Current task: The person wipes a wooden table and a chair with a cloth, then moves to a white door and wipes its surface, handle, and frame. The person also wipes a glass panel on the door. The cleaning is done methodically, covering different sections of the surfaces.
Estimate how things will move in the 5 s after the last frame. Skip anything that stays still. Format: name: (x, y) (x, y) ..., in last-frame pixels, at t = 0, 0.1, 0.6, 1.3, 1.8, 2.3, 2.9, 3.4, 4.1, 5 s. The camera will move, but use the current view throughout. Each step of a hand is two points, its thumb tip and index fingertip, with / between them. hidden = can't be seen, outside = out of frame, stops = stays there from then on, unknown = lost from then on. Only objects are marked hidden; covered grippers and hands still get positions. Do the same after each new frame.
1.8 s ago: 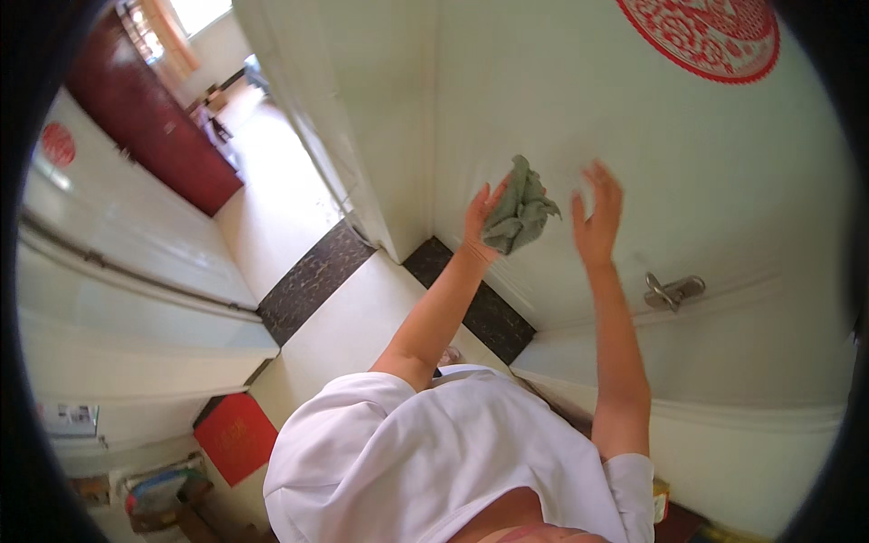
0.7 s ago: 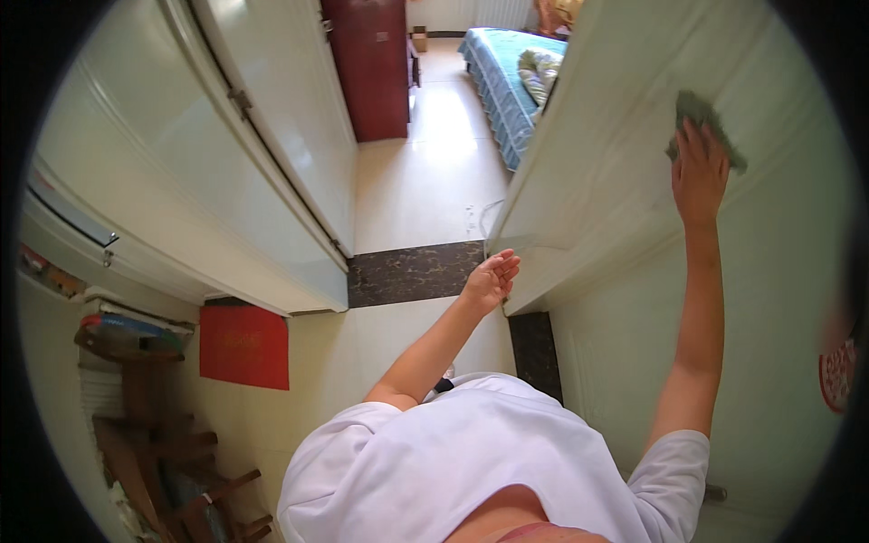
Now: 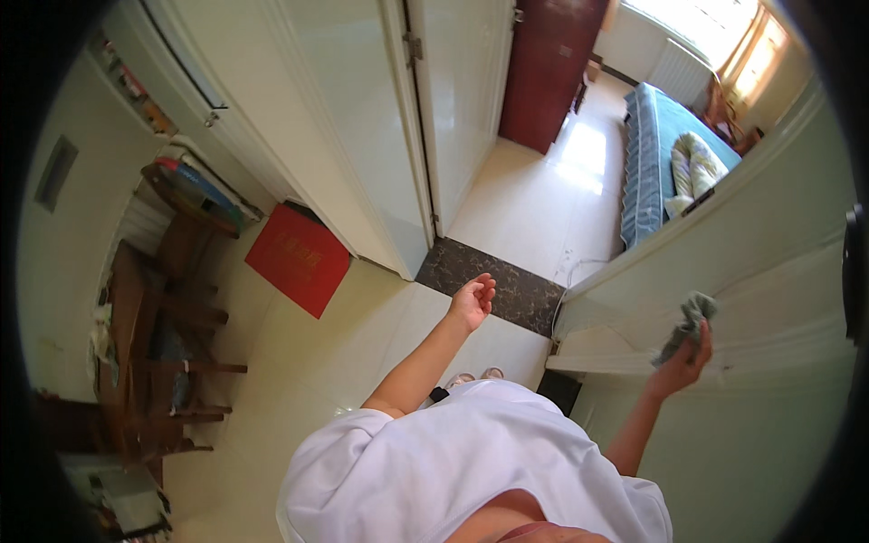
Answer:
gray-green cleaning cloth: (688, 326) (646, 288) (464, 177) (311, 24) outside hidden hidden outside hidden (409, 36)
left hand: (481, 285)/(485, 274) (487, 277)/(491, 265) (398, 255)/(394, 242) (312, 167)/(312, 157) (323, 34)/(267, 27) (321, 39)/(264, 34) (327, 39)/(267, 32) (313, 46)/(260, 34) (313, 41)/(253, 38) (323, 43)/(265, 41)
right hand: (690, 335)/(701, 319) (655, 293)/(662, 275) (476, 160)/(466, 154) (291, 59)/(299, 15) (266, 0)/outside unknown

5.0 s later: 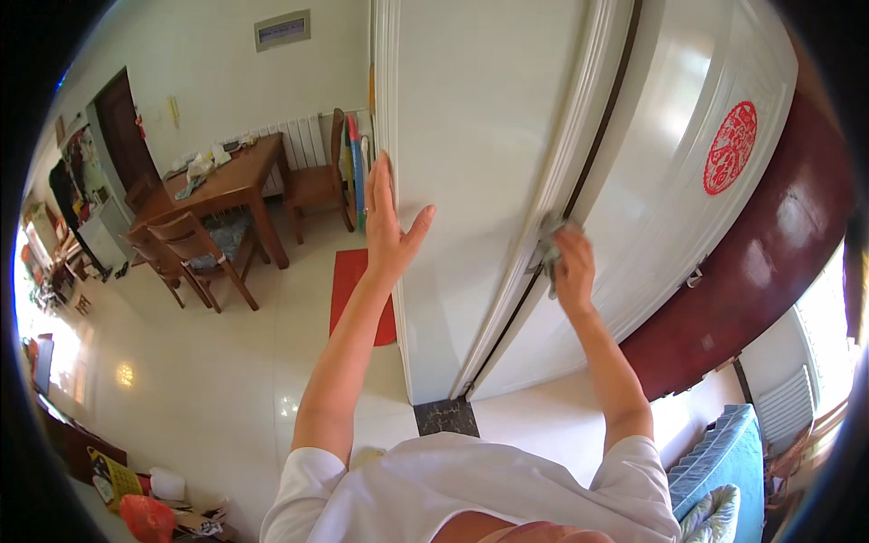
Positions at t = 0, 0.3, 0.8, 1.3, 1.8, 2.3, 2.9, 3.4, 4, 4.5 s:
gray-green cleaning cloth: (551, 247) (531, 116) (413, 138) (402, 284) (391, 243) (410, 332) (418, 329) (425, 307) (411, 263) (424, 235)
left hand: (432, 203)/(383, 155) (373, 264)/(380, 244) (378, 314)/(394, 308) (369, 327)/(381, 321) (398, 264)/(382, 237) (427, 326)/(417, 322) (424, 332)/(412, 319) (432, 314)/(421, 302) (427, 283)/(405, 250) (439, 262)/(414, 212)
right hand: (564, 254)/(558, 229) (514, 138)/(532, 105) (415, 174)/(396, 155) (394, 305)/(381, 293) (384, 246)/(362, 237) (404, 189)/(401, 189) (424, 178)/(426, 174) (423, 184)/(425, 179) (400, 197)/(407, 175) (427, 199)/(450, 159)

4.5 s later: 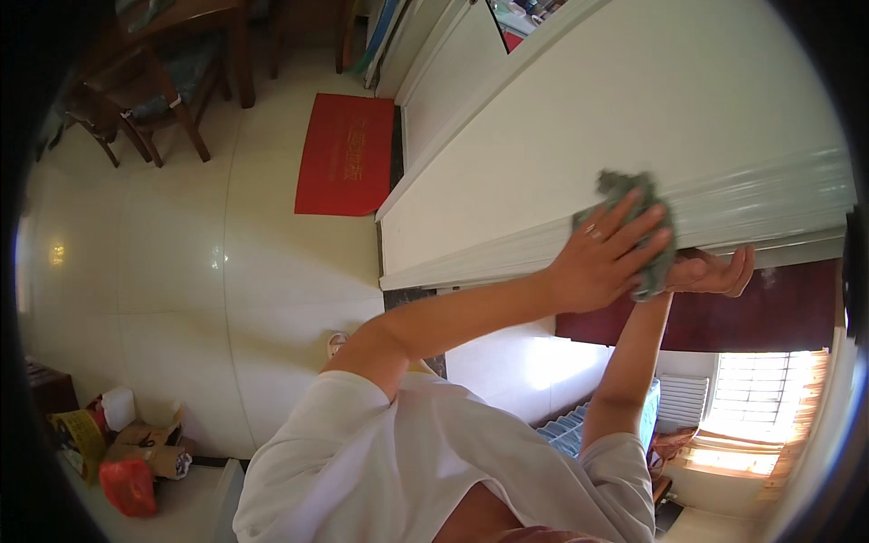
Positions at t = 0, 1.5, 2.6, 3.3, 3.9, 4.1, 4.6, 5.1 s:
gray-green cleaning cloth: (630, 231) (770, 166) (557, 38) (462, 111) (447, 149) (463, 143) (409, 43) (490, 11)
left hand: (620, 257)/(650, 215) (740, 177)/(790, 167) (550, 58)/(557, 17) (461, 117)/(461, 112) (446, 145)/(443, 153) (456, 131)/(456, 142) (409, 35)/(420, 43) (402, 37)/(410, 42)
right hand: (704, 254)/(733, 227) (629, 245)/(653, 241) (549, 80)/(559, 57) (465, 82)/(467, 66) (415, 103)/(409, 95) (411, 82)/(408, 75) (395, 49)/(406, 41) (478, 26)/(476, 13)

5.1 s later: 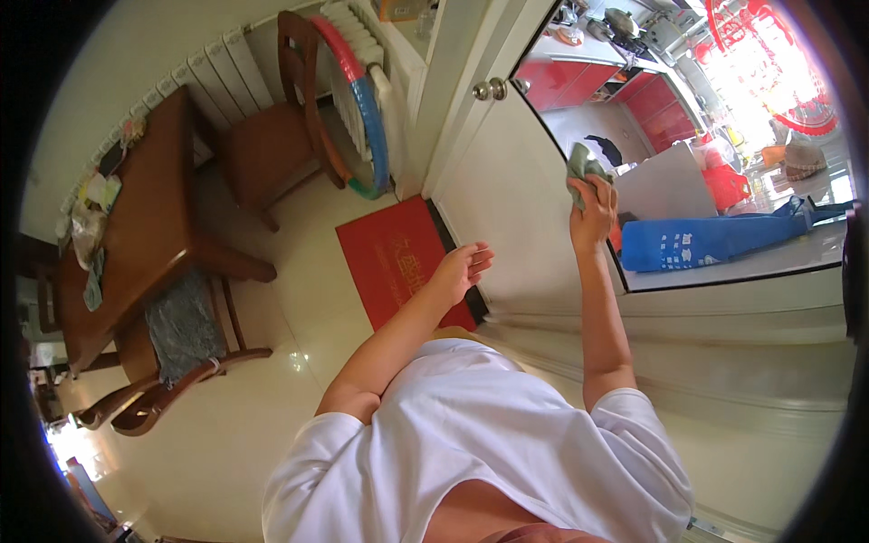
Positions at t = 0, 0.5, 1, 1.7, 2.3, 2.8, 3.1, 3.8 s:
gray-green cleaning cloth: (585, 172) (537, 119) (545, 54) hidden hidden hidden hidden hidden
left hand: (476, 245)/(486, 242) (499, 207)/(508, 203) (478, 163)/(487, 159) (498, 91)/(506, 83) (664, 4)/outside (715, 30)/outside (710, 24)/outside (714, 20)/outside
right hand: (575, 206)/(569, 184) (537, 146)/(534, 128) (546, 79)/(544, 62) unknown

